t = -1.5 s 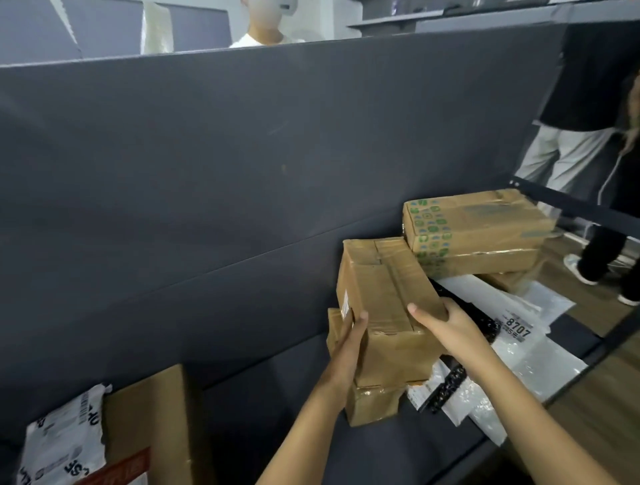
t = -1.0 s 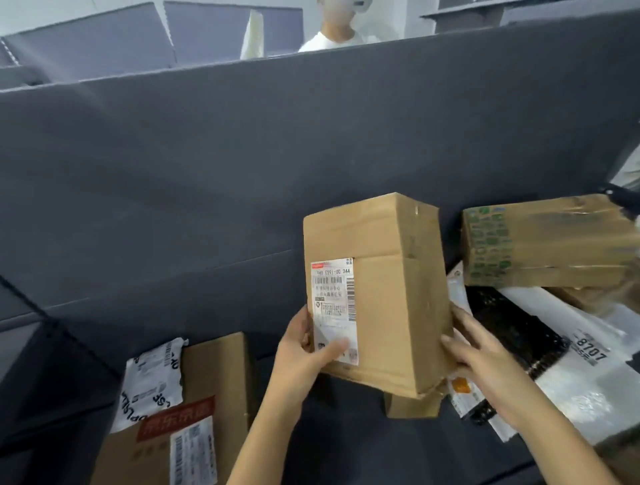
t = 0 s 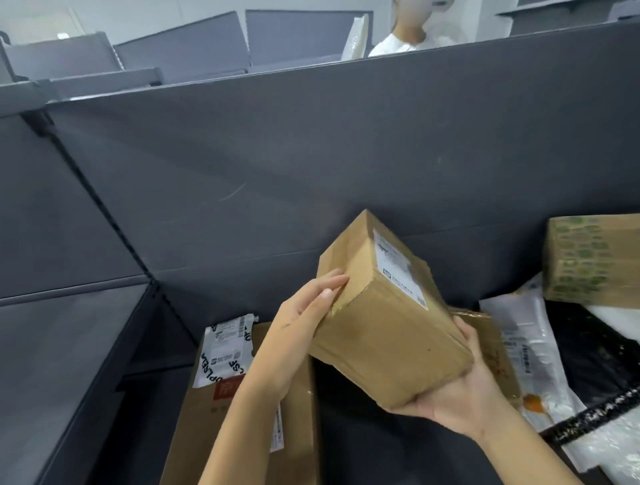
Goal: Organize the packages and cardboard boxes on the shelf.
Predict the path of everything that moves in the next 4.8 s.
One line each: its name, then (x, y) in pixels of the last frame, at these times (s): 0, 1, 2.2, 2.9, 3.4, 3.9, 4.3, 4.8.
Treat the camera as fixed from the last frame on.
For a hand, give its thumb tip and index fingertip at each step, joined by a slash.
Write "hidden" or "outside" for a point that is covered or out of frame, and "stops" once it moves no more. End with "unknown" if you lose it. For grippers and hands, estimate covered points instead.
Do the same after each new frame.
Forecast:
brown cardboard box with red-and-white label: (390, 312) (381, 285) (375, 373) (346, 357) (355, 361) (349, 364) stops
small taped box with handwriting: (492, 355) (492, 355) (492, 355) (492, 355) (460, 347) (438, 296) (428, 286) (414, 290)
left hand: (337, 288)/(356, 271) (322, 301)/(350, 293) (348, 386)/(336, 365) (366, 419)/(333, 374) (372, 426)/(335, 366) (433, 358)/(389, 330) (435, 323)/(362, 289) (378, 319)/(354, 278)
right hand: (447, 308)/(394, 329) (433, 333)/(447, 269) (399, 362)/(404, 340) (384, 365)/(393, 342) (440, 379)/(492, 346) (426, 364)/(471, 315) (406, 372)/(413, 328) (412, 367)/(454, 311)

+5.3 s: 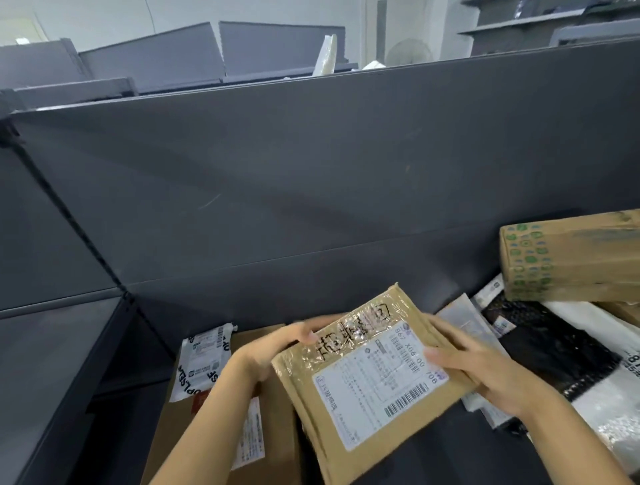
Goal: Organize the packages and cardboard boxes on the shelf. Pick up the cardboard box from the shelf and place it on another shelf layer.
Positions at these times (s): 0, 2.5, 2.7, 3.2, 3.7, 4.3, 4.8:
small taped box with handwriting: (372, 382) outside outside outside outside outside outside
left hand: (327, 333)/(357, 321) outside unknown

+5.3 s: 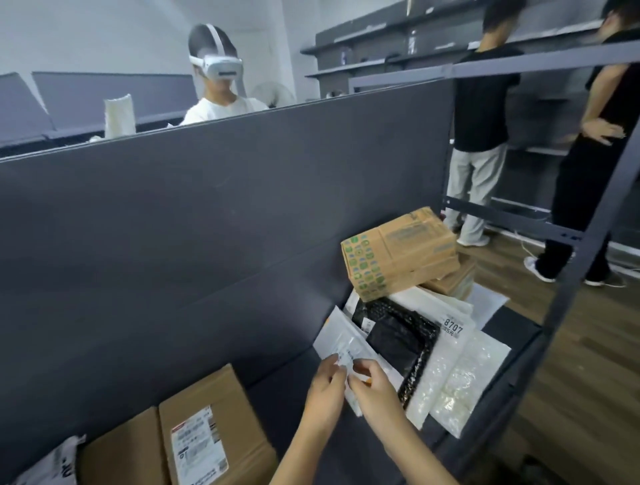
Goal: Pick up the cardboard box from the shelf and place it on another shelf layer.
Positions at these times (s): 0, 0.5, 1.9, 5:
long cardboard box with green-patterned tape: (400, 253) (400, 253) (323, 290) (238, 442)
left hand: (341, 368)/(342, 353) (331, 319)/(334, 309) (260, 298)/(253, 291) (198, 469)/(166, 436)
right hand: (348, 373)/(348, 359) (395, 305)/(405, 296) (379, 285)/(384, 277) (237, 422)/(222, 418)

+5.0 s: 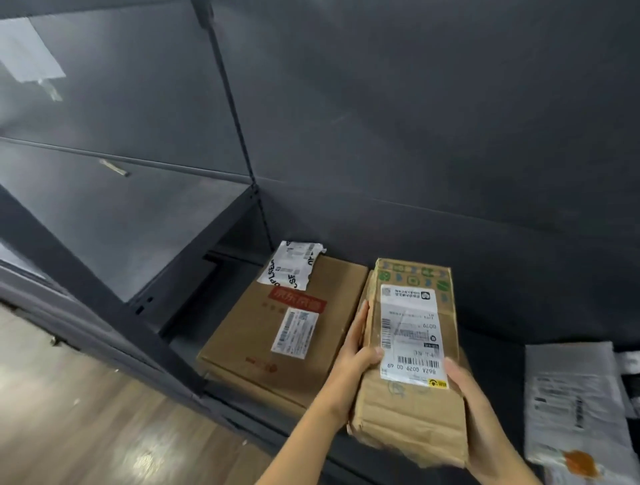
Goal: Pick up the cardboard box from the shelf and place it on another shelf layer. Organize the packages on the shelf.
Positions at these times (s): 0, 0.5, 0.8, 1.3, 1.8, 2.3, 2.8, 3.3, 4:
long cardboard box with green-patterned tape: (412, 358) (332, 290) (326, 281) (325, 282) (324, 273) stops
white mailer with orange tape patches: (578, 410) (578, 410) (578, 410) (578, 410) (578, 410) (578, 410) (561, 400) (570, 392) (524, 280)
left hand: (388, 354)/(377, 305) (312, 282)/(324, 255) (314, 265)/(327, 240) (308, 265)/(322, 251) (415, 246)/(414, 214) (612, 414)/(609, 363) (564, 416)/(551, 364) (542, 393)/(541, 339) (493, 291)/(506, 283)
right hand: (447, 360)/(422, 335) (340, 281)/(345, 280) (338, 271)/(335, 268) (338, 271)/(346, 259) (457, 288)/(495, 283) (618, 433)/outside (583, 452)/(620, 438) (622, 426)/(629, 405) (573, 318)/(581, 299)

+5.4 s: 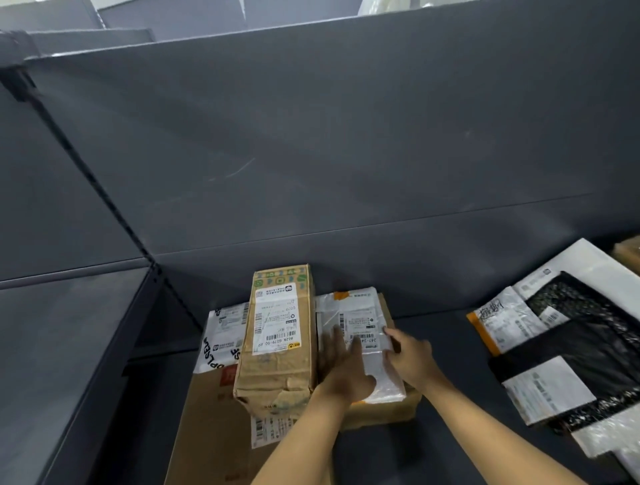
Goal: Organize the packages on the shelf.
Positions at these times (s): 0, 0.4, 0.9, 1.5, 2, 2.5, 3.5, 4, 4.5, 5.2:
black plastic mailer with white label: (555, 368) (555, 368) (555, 368) (567, 365) (558, 373) (503, 309) (429, 314) (485, 283) (471, 274) (402, 329)
left hand: (369, 373)/(353, 331) (407, 354)/(387, 315) (529, 378)/(511, 337) (530, 385)/(514, 349) (502, 377)/(485, 344) (440, 309)/(441, 275) (408, 299)/(417, 286) (527, 352)/(506, 281) (479, 332)/(486, 279) (383, 341)/(377, 313)
right hand: (384, 348)/(382, 325) (413, 348)/(414, 324) (601, 396)/(607, 376) (590, 394)/(626, 351) (600, 361)/(604, 351) (570, 307)/(579, 278) (458, 321)/(460, 299) unknown

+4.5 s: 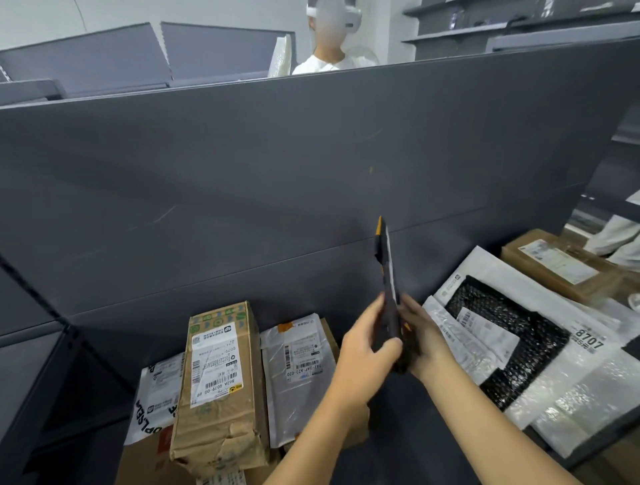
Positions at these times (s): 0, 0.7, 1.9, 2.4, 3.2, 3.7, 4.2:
black plastic mailer with white label: (388, 290) (341, 350) (297, 367) stops
black bubble mailer: (508, 338) (508, 338) (508, 338) (493, 349) (484, 274) (421, 274) (379, 267)
small white mailer with orange edge: (462, 342) (462, 342) (462, 342) (455, 344) (418, 369) stops
left hand: (397, 341)/(398, 293) (325, 366)/(317, 339) (440, 339)/(421, 310) (439, 342)/(419, 321) (432, 297)/(434, 292) (369, 298)/(371, 296) (328, 298)/(313, 288)
right hand: (392, 306)/(388, 294) (369, 343)/(366, 325) (488, 345)/(493, 325) (526, 341)/(534, 329) (546, 305)/(550, 292) (464, 313)/(465, 295) (429, 287)/(429, 274)

